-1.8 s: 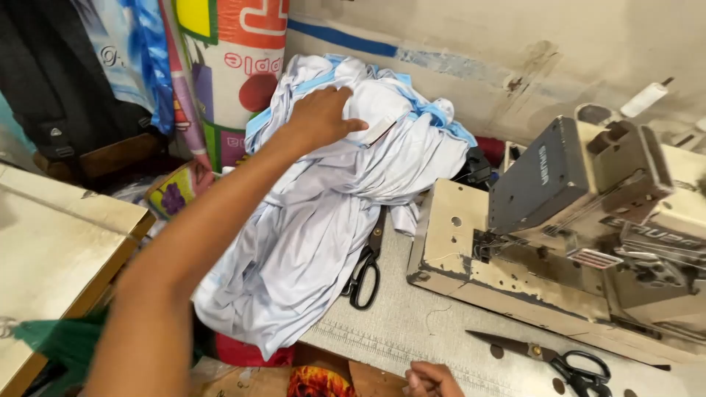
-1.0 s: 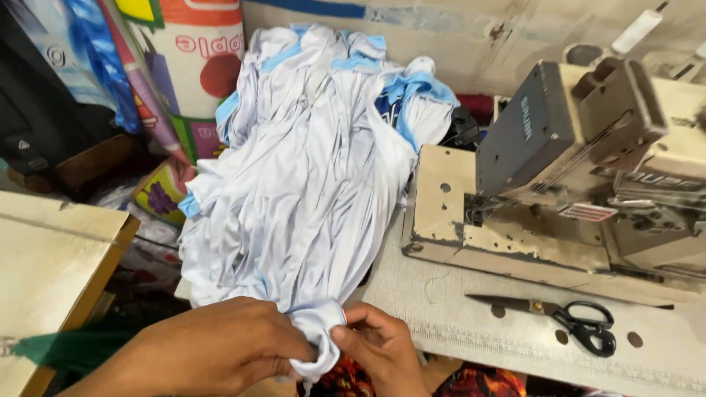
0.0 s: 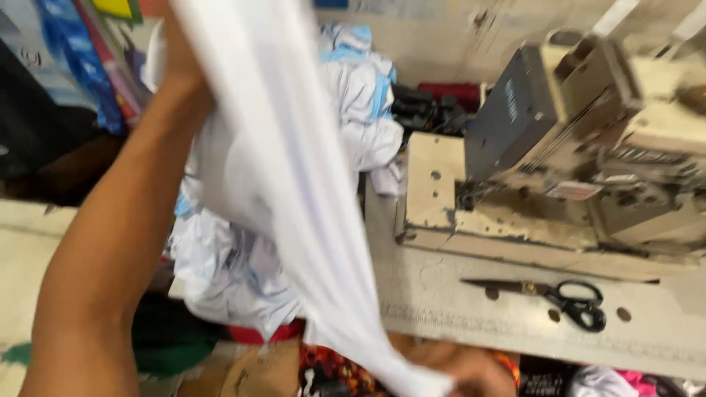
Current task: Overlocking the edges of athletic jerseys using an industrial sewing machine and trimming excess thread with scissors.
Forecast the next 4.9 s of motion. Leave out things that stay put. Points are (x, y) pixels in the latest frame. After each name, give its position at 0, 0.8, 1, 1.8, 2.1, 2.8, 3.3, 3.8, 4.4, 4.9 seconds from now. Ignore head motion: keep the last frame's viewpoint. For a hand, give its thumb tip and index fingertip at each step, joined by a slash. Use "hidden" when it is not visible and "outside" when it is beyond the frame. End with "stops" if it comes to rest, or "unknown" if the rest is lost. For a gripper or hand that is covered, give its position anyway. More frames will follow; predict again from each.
light blue and white jersey: (281, 176) (322, 192) (329, 221) (334, 233) (336, 235) (316, 215) (310, 245) (310, 252) (302, 251) (301, 252)
left hand: (287, 96)/(307, 48) (413, 237)/(429, 231) (397, 166)/(407, 167) (320, 225)/(315, 230) (348, 290)/(347, 207) (183, 158)/(179, 142) (275, 300)/(296, 282) (236, 307)/(262, 296) (236, 311)/(249, 314) (233, 304)/(262, 298)
right hand: (428, 388)/(433, 369) (398, 325)/(406, 324) (405, 338)/(410, 338) (452, 290)/(445, 273) (478, 262)/(472, 258) (515, 237)/(533, 224) (408, 332)/(404, 322) (384, 325)/(379, 316) (375, 302)/(370, 297) (378, 310)/(367, 300)

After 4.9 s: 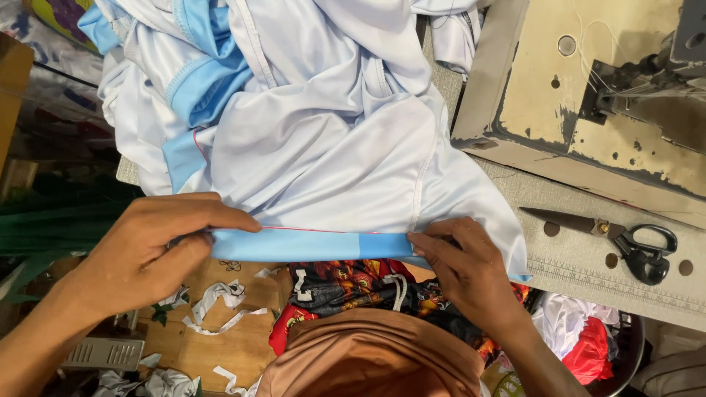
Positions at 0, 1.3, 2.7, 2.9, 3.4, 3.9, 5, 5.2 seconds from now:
light blue and white jersey: (320, 154) (430, 140) (470, 135) (466, 122) (459, 169) (486, 147) (497, 123) (494, 129)
left hand: (210, 233)/(256, 227) outside (571, 30)/(581, 55) (634, 68)/(608, 71) (578, 67)/(613, 63) (634, 53)/(675, 20) (634, 38)/(630, 36) (636, 36)/(623, 39)
right hand: (422, 249)/(410, 236) (557, 205)/(540, 204) (521, 218)/(510, 210) (496, 232)/(487, 227) (543, 206)/(519, 206) (604, 180)/(587, 207) (581, 178)/(547, 178) (566, 190)/(538, 180)

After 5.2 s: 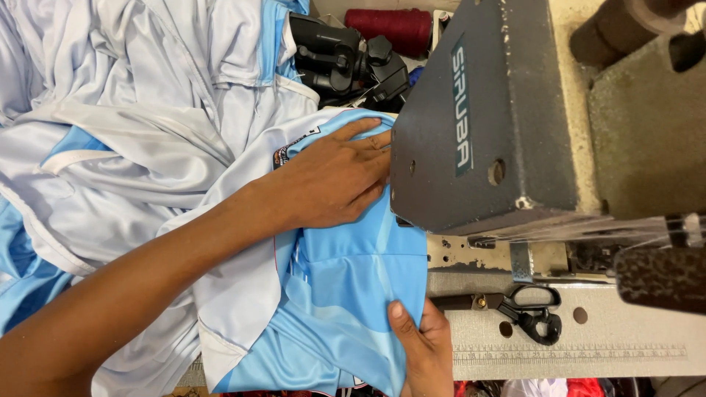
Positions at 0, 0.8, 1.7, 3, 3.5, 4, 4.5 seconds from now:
light blue and white jersey: (309, 270) (301, 250) (297, 248) (119, 355) outside (270, 367) (304, 323)
left hand: (384, 182)/(383, 181) (388, 156)/(413, 138) (384, 136)/(393, 119) outside unknown
right hand: (395, 304)/(380, 293) (401, 300)/(382, 312) (404, 295)/(397, 327) (382, 359)/(381, 323) outside outside outside

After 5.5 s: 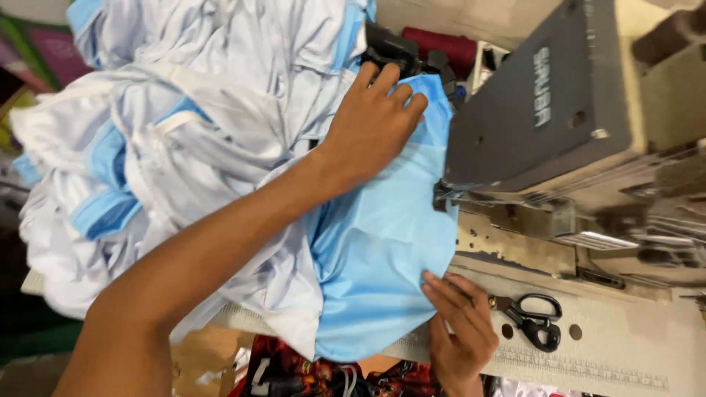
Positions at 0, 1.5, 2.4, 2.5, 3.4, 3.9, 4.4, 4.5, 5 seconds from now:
light blue and white jersey: (336, 237) (345, 282) (359, 223) (358, 211) (259, 250) (332, 199) (347, 261) (349, 252) (342, 216)
left hand: (420, 113)/(412, 109) (443, 215)/(448, 174) (436, 147)/(441, 127) (436, 136)/(444, 117) (216, 391)/(150, 356) (378, 338)/(417, 316) (429, 191)/(446, 171) (430, 183)/(445, 167) (435, 138)/(440, 120)

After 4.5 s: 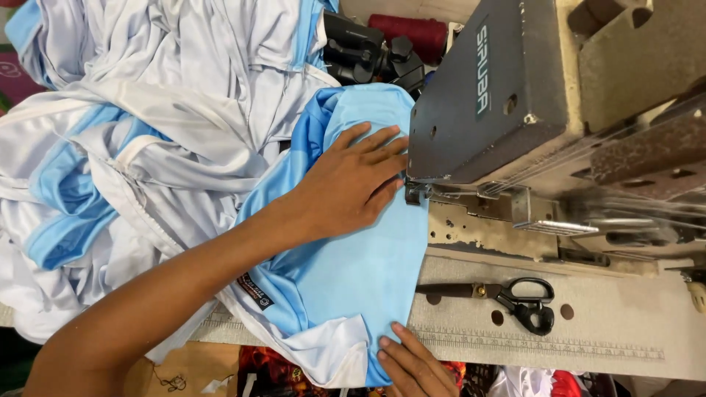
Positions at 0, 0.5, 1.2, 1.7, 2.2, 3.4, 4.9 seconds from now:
light blue and white jersey: (320, 259) (312, 222) (240, 242) (9, 346) (63, 326) (312, 242) (51, 337)
left hand: (396, 181)/(411, 162) (400, 132)/(404, 114) (21, 267)/(48, 276) unknown
right hand: (383, 374)/(375, 353) (391, 311)/(392, 302) (389, 319)/(414, 317) (257, 312)/(260, 276) (280, 319)/(261, 296) (403, 325)/(384, 318) (304, 358)/(290, 340)

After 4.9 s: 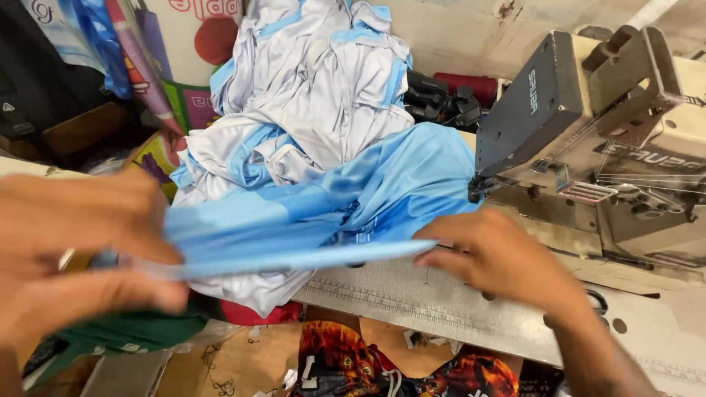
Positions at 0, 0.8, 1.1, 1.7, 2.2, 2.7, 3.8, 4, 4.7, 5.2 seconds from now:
light blue and white jersey: (331, 198) (404, 249) (407, 235) (405, 212) (398, 242) (355, 208) (396, 251) (397, 247) (403, 210) (396, 187)
left hand: (183, 295)/(193, 277) (472, 194)/(475, 170) (468, 182)/(474, 171) (465, 150)/(472, 137) (458, 204)/(433, 195) (262, 210)/(254, 224) (471, 199)/(476, 171) (469, 192)/(472, 170) (465, 152)/(470, 141) (427, 235)/(398, 223)
right hand: (421, 265)/(410, 255) (452, 346)/(446, 331) (472, 312)/(451, 307) (466, 275)/(465, 264) (461, 262)/(468, 248) (476, 271)/(462, 262) (471, 385)/(463, 356) (461, 362)/(454, 347) (474, 286)/(457, 278) (465, 268)/(469, 252)

